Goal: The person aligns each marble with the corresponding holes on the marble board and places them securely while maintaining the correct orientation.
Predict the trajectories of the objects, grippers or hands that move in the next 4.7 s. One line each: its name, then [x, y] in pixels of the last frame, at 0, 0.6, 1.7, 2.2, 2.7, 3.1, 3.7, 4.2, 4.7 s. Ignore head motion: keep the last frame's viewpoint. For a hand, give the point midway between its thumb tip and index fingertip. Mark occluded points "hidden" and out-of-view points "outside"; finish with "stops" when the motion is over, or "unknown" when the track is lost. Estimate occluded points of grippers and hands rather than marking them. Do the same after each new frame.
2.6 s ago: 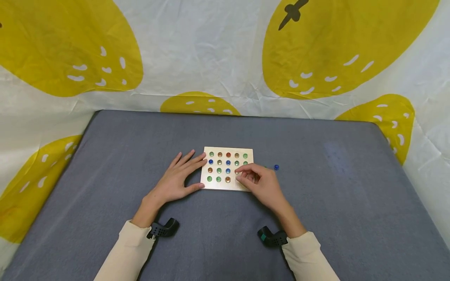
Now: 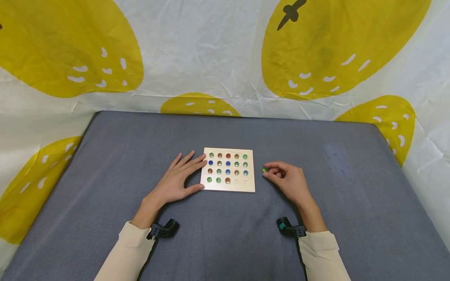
yellow-green glass marble: [264, 170] [264, 172] [263, 173] [262, 172] [257, 171] [250, 172] [239, 179] stops
right hand: [270, 171] [268, 173] [268, 175] [266, 174] [260, 173] [254, 175] [242, 181] stops

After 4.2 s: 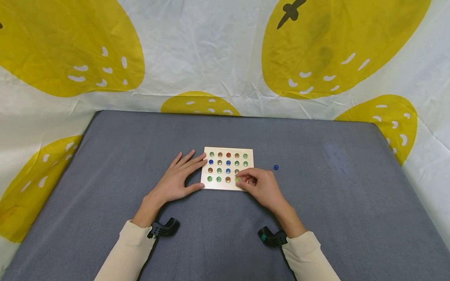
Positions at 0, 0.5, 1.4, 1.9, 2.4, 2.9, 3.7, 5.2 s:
right hand: [241, 182] [240, 182] [240, 182] [241, 183] [248, 178] [267, 169] [284, 168] [281, 168]

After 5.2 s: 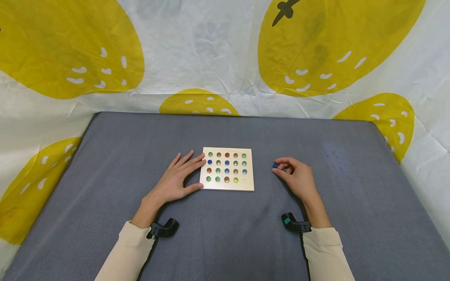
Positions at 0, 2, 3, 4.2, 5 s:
blue glass marble: [275, 166] [274, 164] [262, 168] [247, 177] [245, 179]
right hand: [279, 167] [278, 165] [266, 170] [251, 179] [249, 181]

